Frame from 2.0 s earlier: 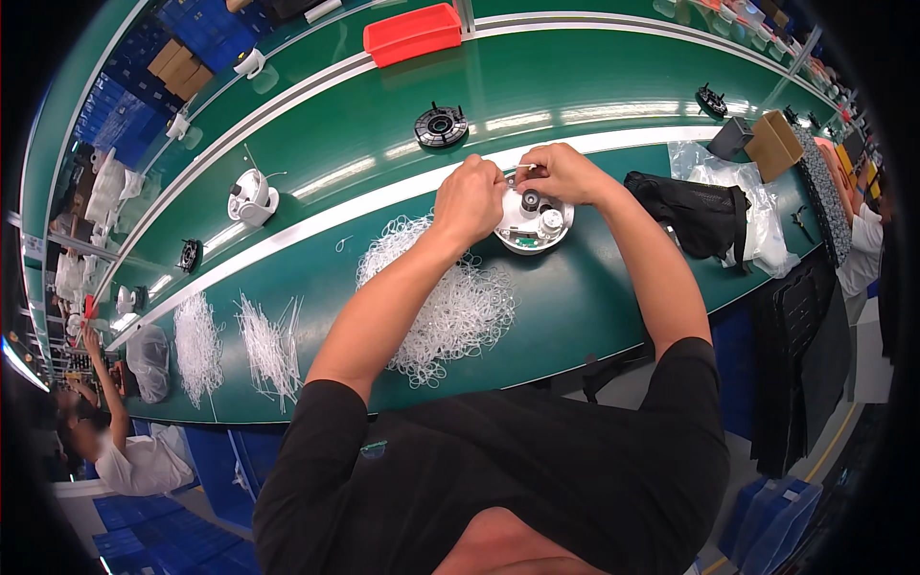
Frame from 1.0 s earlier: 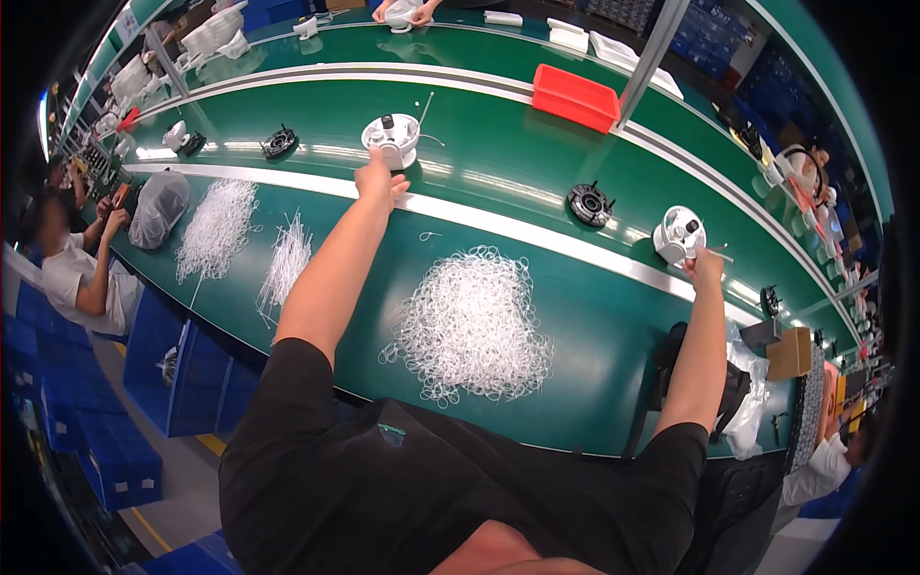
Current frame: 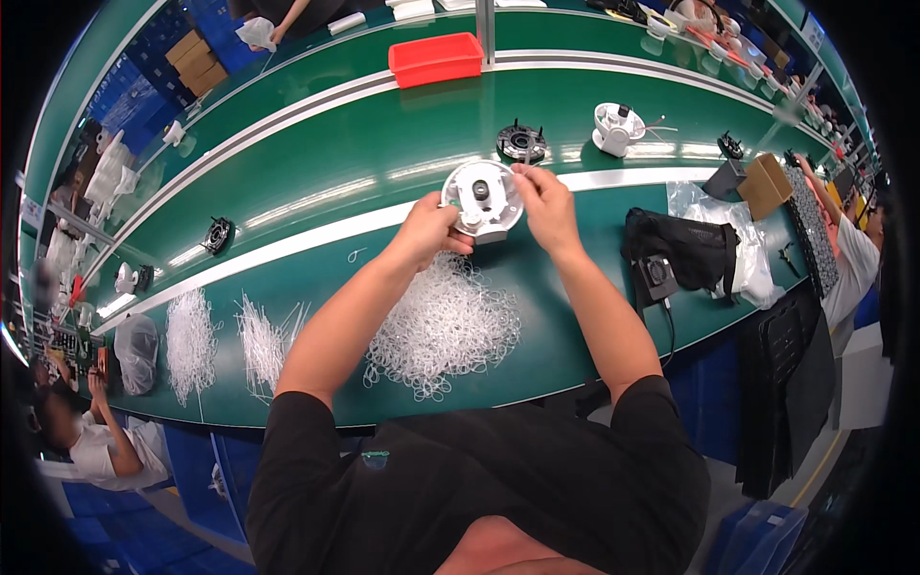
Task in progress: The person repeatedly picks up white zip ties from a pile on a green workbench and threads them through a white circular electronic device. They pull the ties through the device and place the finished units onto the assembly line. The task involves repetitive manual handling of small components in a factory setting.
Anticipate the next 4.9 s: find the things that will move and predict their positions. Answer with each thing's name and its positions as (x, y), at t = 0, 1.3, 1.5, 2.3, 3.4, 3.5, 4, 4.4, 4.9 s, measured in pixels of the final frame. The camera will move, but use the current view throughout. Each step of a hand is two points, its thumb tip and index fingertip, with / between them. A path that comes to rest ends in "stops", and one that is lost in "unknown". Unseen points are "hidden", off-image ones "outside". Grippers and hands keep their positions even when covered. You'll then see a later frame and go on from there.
white circular device: (482, 200) (531, 223) (530, 225) (542, 219) (551, 213) (551, 210) (549, 213) (547, 215) (543, 217)
looped white zip tie: (355, 254) (356, 256) (354, 255) (342, 245) (526, 173) (528, 174) (535, 179) stops
left hand: (455, 211)/(463, 206) (350, 250)/(349, 247) (348, 248)/(349, 244) (342, 245)/(338, 243) (514, 171)/(514, 173) (519, 175)/(517, 177) (523, 189)/(520, 187) stops
right hand: (518, 177)/(517, 170) (574, 187)/(563, 182) (577, 188)/(566, 180) (560, 187)/(553, 183) (532, 178)/(529, 175) (535, 179)/(531, 175) (543, 168)/(539, 171) (546, 179)/(542, 180) (546, 200)/(549, 194)

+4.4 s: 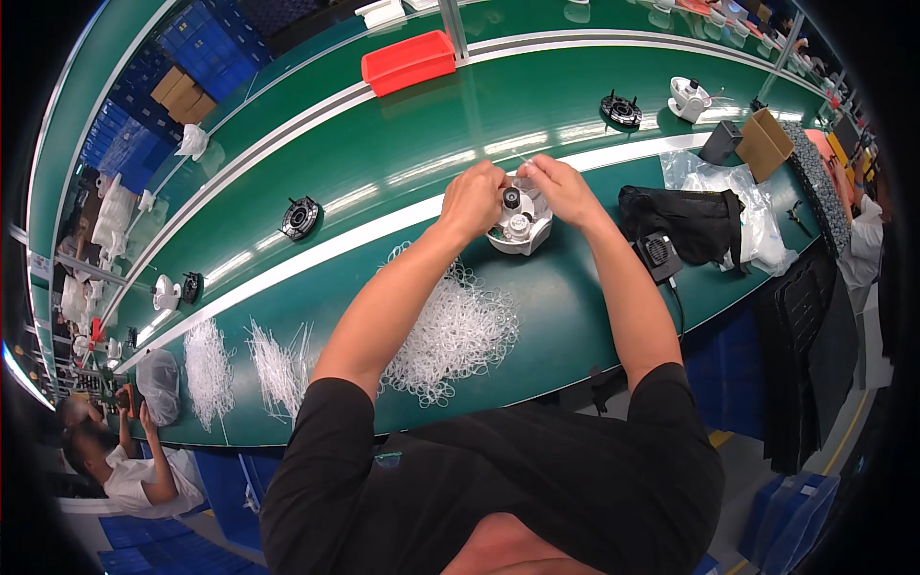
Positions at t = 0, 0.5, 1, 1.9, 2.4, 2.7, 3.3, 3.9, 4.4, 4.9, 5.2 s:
white circular device: (517, 217) (510, 221) (504, 217) (387, 173) stops
white zip tie: hidden hidden hidden hidden (313, 321) (301, 312) (336, 307) (344, 309) (349, 309) hidden hidden
left hand: (502, 189)/(502, 189) (502, 187)/(496, 186) (482, 192)/(477, 199) (290, 265)/(286, 271) (306, 319)/(300, 317) (296, 309)/(292, 310) (323, 310)/(322, 303) (335, 309)/(338, 303) (350, 313)/(351, 306) (311, 325)/(308, 322) (266, 327)/(263, 331)
right hand: (527, 172)/(523, 174) (530, 194)/(532, 187) (553, 168)/(553, 163) (551, 185)/(550, 182) (546, 191)/(547, 186) (544, 188)/(544, 182) (347, 309)/(347, 301) (354, 310)/(352, 307) (355, 311)/(355, 304) (384, 293)/(385, 286) (407, 275)/(407, 266)

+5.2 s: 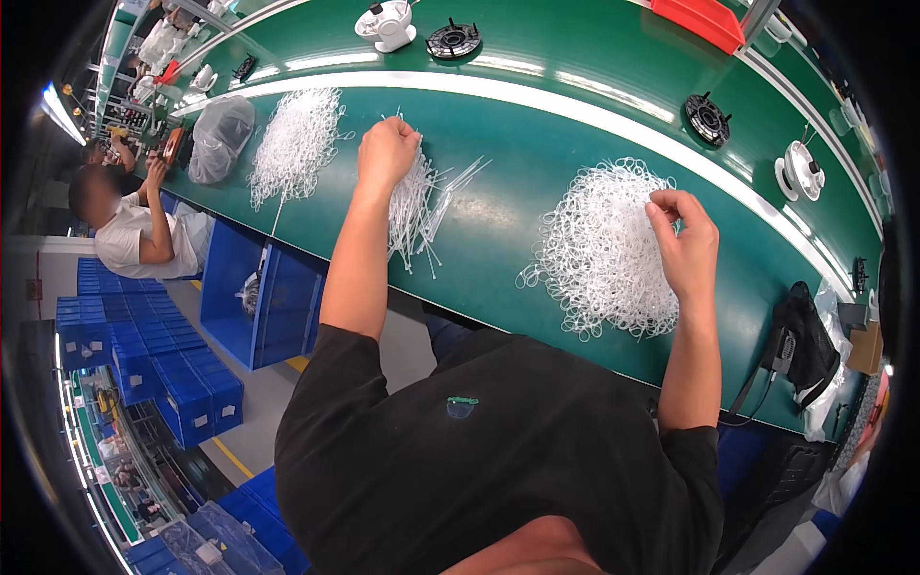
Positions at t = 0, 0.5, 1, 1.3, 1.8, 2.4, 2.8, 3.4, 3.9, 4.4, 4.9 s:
white zip tie: (417, 138) (424, 128) (554, 177) (581, 182) (572, 181) (576, 194) hidden hidden hidden hidden hidden
white zip tie: hidden hidden hidden hidden hidden hidden (439, 133) (485, 108) (570, 178) (588, 169) (581, 173)
left hand: (417, 137)/(408, 138) (425, 119)/(418, 121) (542, 165)/(543, 158) (567, 187)/(568, 177) (558, 172)/(559, 165) (570, 198)/(573, 189) (441, 126)/(430, 125) (477, 100)/(474, 101) (562, 153)/(561, 145) (579, 172)/(577, 165) (575, 164)/(573, 158)
right hand: (653, 208)/(658, 200) (649, 205)/(654, 199) (561, 201)/(569, 186) (594, 186)/(599, 177) (585, 195)/(586, 187) (586, 195)/(589, 190) (652, 189)/(657, 181) (619, 180)/(629, 166) (578, 192)/(585, 186) (599, 180)/(607, 167) (594, 186)/(596, 180)

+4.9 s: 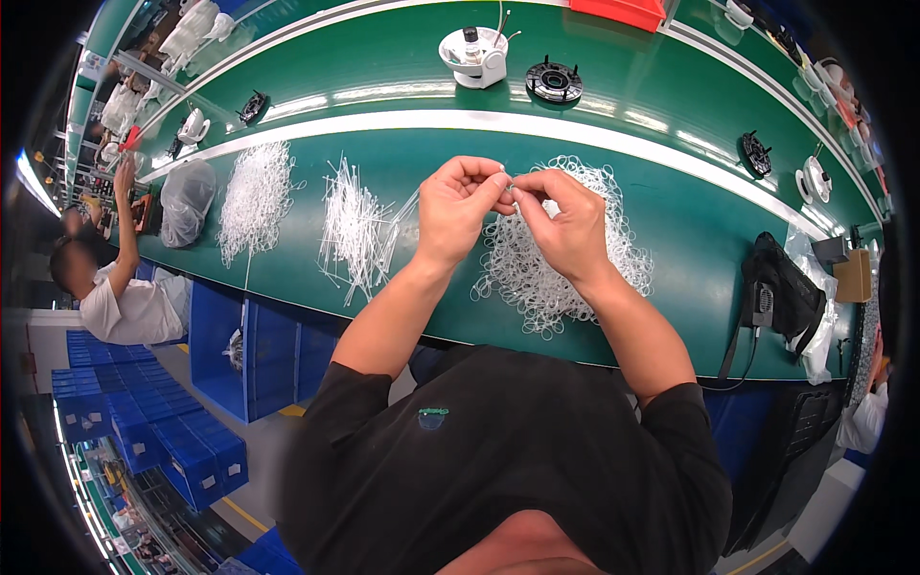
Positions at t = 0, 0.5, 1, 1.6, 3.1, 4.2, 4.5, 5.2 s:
white circular device: (474, 56) (474, 56) (474, 56) (474, 56) (723, 234) (736, 253) stops
white zip tie: (509, 181) (516, 184) (533, 192) (540, 156) hidden hidden (690, 161) (710, 188)
left hand: (501, 175)/(500, 170) (510, 197)/(509, 187) (524, 201)/(523, 194) (539, 133)/(537, 132) (664, 194)/(649, 189) (670, 208)/(655, 200) (687, 162)/(685, 156) (706, 189)/(703, 182)
right hand: (522, 191)/(523, 185) (524, 192)/(529, 186) (547, 197)/(553, 179) (631, 212)/(632, 203) (736, 194)/(744, 192) (733, 197)/(722, 196) (721, 193)/(711, 187) (715, 195)/(710, 185)

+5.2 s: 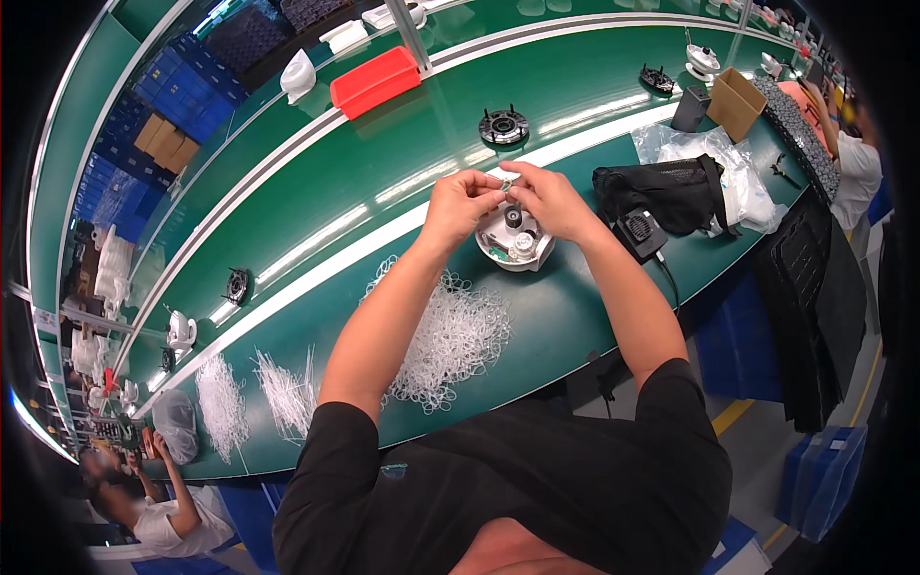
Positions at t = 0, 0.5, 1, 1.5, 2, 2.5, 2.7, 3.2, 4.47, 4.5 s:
white circular device: (515, 234) (514, 230) (516, 235) (511, 237) (438, 167) (358, 190) stops
white zip tie: hidden hidden hidden hidden hidden hidden hidden (316, 375) (348, 333) (349, 330)
left hand: (503, 192)/(500, 187) (501, 210)/(499, 206) (499, 212)/(494, 209) (489, 203)/(478, 200) (424, 175)/(431, 180) (316, 237)/(315, 245) (289, 325)/(287, 331) (316, 379)/(313, 381) (344, 347)/(342, 344) (344, 345)/(342, 343)
right hand: (513, 189)/(507, 184) (529, 166)/(519, 177) (514, 209)/(512, 202) (522, 202)/(521, 192) (535, 189)/(540, 181) (539, 192)/(539, 187) (543, 193)/(542, 186) (542, 193)/(543, 187) (371, 321)/(351, 314) (372, 321)/(354, 315)

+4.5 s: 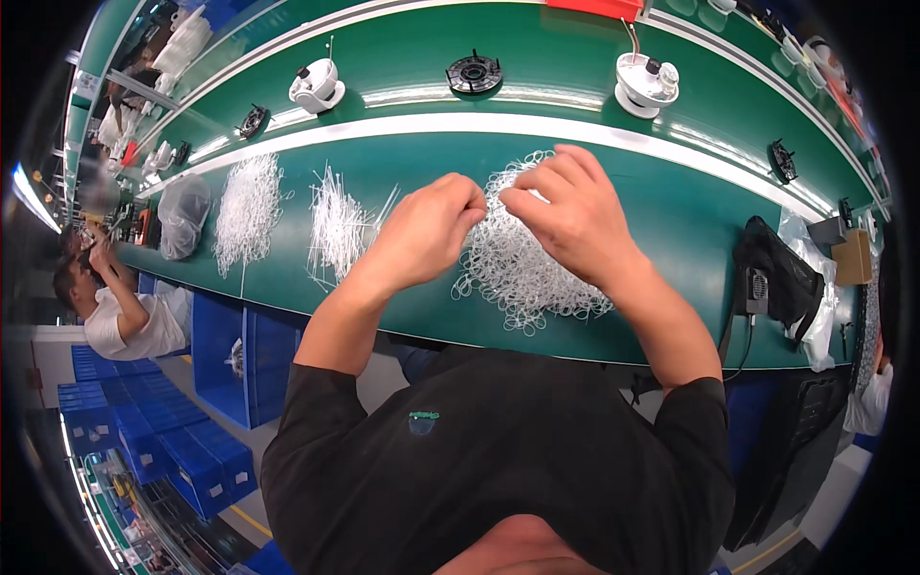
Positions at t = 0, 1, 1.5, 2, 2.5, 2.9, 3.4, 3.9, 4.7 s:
white circular device: (316, 88) (316, 88) (316, 88) (316, 88) (316, 88) (316, 88) (316, 88) (316, 88) (650, 119)
white zip tie: (489, 198) (517, 172) (507, 174) (511, 177) (521, 190) (545, 184) (535, 198) hidden hidden
left hand: (472, 211)/(471, 207) (508, 182)/(509, 175) (498, 176)/(498, 168) (505, 184)/(507, 177) (512, 197)/(521, 180) (537, 195)/(534, 188) (530, 208)/(530, 204) (398, 67)/(399, 74) (587, 120)/(583, 108)
right hand: (533, 206)/(524, 188) (525, 178)/(533, 157) (521, 186)/(521, 180) (522, 185)/(524, 179) (527, 194)/(538, 178) (554, 187)/(551, 178) (545, 196)/(541, 185) (598, 191)/(594, 184) (665, 130)/(659, 130)

